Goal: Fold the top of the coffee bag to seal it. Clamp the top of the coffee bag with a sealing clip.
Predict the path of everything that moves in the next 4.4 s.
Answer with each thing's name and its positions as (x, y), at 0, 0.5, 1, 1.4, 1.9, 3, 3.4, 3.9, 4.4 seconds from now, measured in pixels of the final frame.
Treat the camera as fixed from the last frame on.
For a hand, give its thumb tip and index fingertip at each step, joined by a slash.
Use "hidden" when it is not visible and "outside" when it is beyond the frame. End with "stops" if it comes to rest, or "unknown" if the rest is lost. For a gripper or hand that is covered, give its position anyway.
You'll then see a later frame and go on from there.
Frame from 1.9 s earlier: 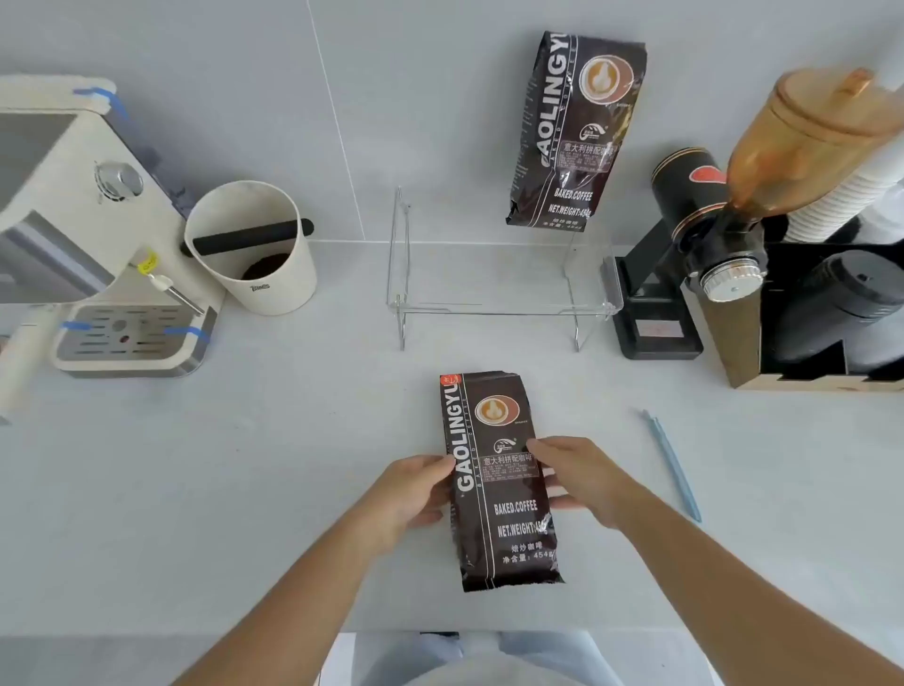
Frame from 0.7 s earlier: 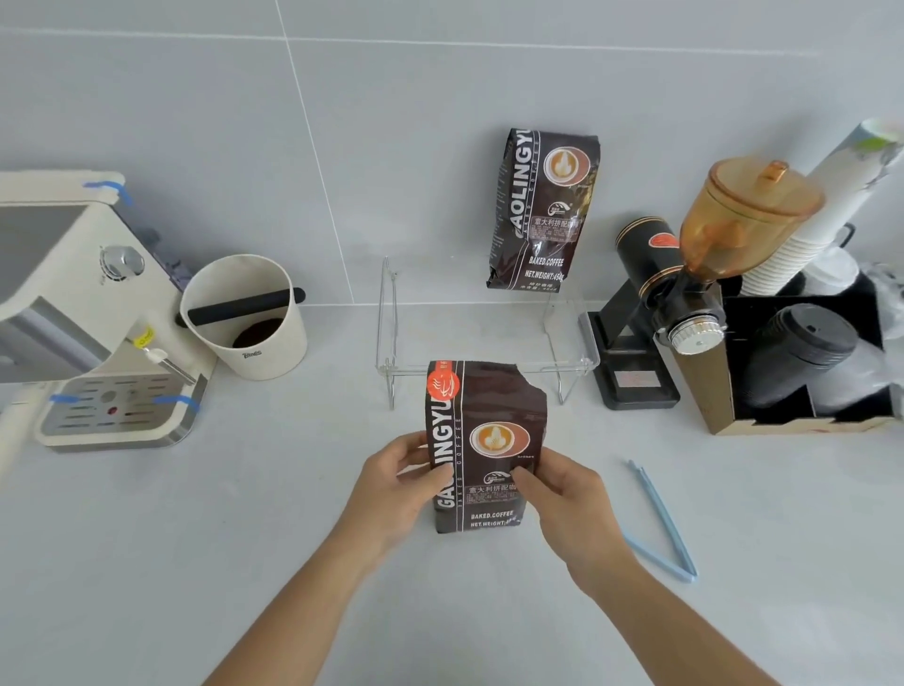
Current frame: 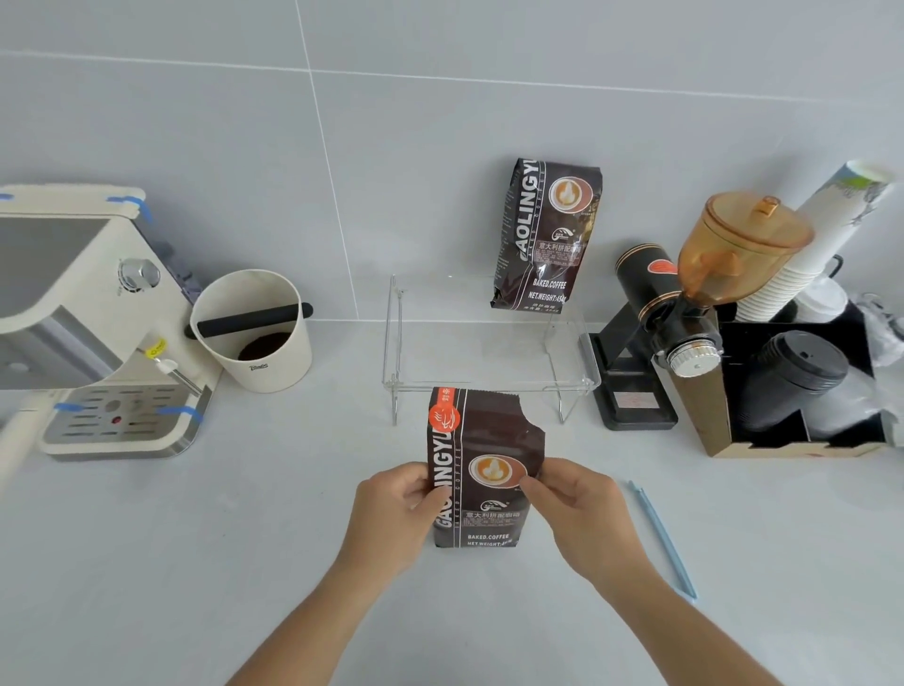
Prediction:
dark brown coffee bag: (483, 470) (479, 480) (480, 488) (480, 488) (479, 498) (481, 511) (488, 511) stops
left hand: (442, 490)/(453, 483) (441, 482)/(443, 481) (439, 445)/(431, 436) (438, 446)/(425, 428) (445, 446)/(451, 448) (453, 471)/(472, 471) stops
right hand: (526, 482)/(513, 476) (525, 486)/(512, 477) (526, 461)/(519, 466) (518, 460)/(523, 449) (517, 456)/(507, 459) (508, 481)/(499, 479) (534, 477)/(526, 475) (641, 511)/(635, 502) (692, 579)/(688, 588)

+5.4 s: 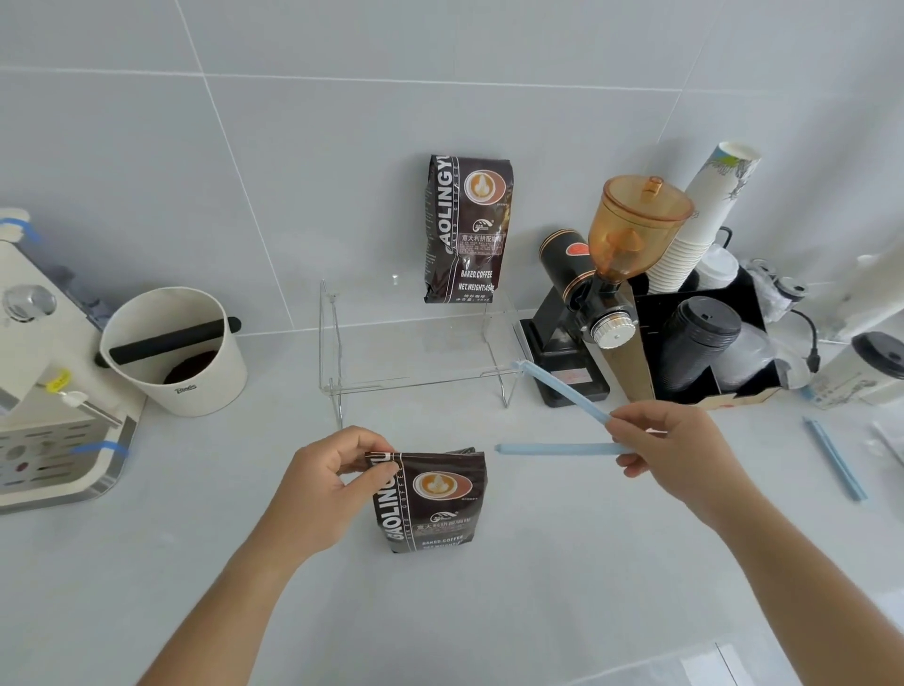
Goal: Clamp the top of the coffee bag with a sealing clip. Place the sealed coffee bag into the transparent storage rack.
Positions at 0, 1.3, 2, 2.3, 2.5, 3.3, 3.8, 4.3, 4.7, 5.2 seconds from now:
light blue sealing clip: (576, 424) (424, 460) (419, 447) (420, 450) (417, 449) (418, 450) (419, 451) (420, 454) (421, 458) (430, 445)
left hand: (390, 468)/(393, 456) (376, 467)/(374, 458) (370, 462)/(374, 440) (361, 482)/(359, 453) (369, 485)/(361, 413) (370, 460)/(335, 464) (370, 460)/(344, 465) (382, 479)/(389, 458) (396, 508)/(391, 466) (397, 503)/(387, 464)
right hand: (610, 426)/(606, 428) (479, 476)/(462, 452) (471, 466)/(459, 445) (472, 470)/(459, 450) (469, 466)/(457, 451) (472, 460)/(466, 453) (473, 463)/(464, 454) (474, 483)/(463, 438) (472, 500)/(455, 465) (476, 489)/(454, 484)

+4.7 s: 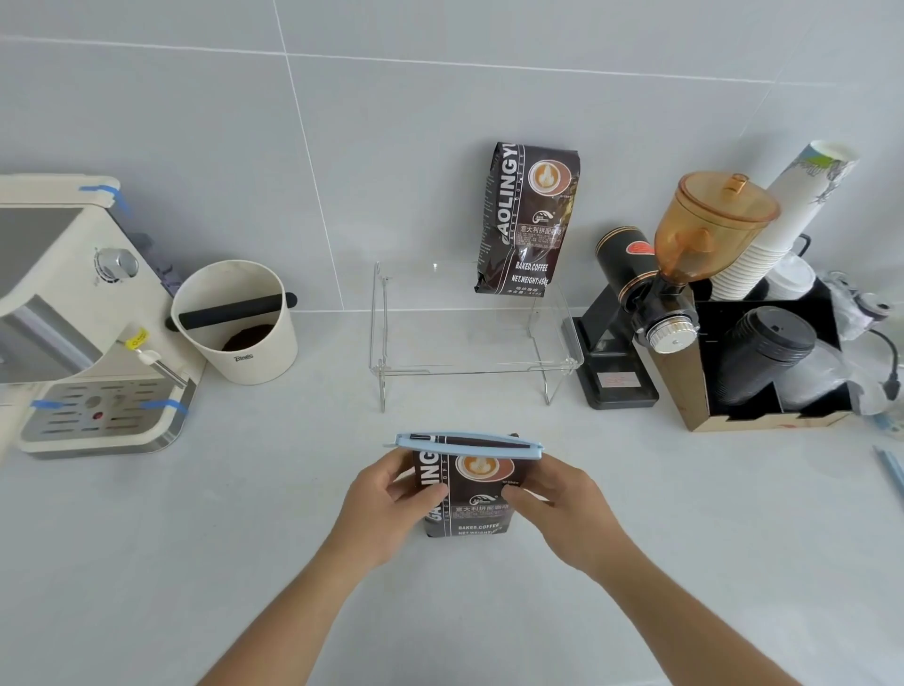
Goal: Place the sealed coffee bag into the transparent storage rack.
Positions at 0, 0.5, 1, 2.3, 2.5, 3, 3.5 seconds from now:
dark brown coffee bag: (470, 489) (476, 477) (473, 393) (437, 207) (435, 213) stops
light blue sealing clip: (468, 446) (478, 432) (478, 329) (437, 139) (432, 151) (424, 151) (424, 141)
left hand: (438, 493)/(437, 451) (440, 488)/(433, 448) (436, 401)/(437, 368) (400, 216)/(407, 187) (402, 220)/(408, 196) (401, 217)/(403, 203) (402, 207)/(408, 196)
right hand: (515, 494)/(499, 457) (520, 482)/(499, 475) (524, 394)/(502, 395) (472, 204)/(453, 200) (468, 210)/(452, 210) (460, 209)/(445, 203) (463, 204)/(444, 199)

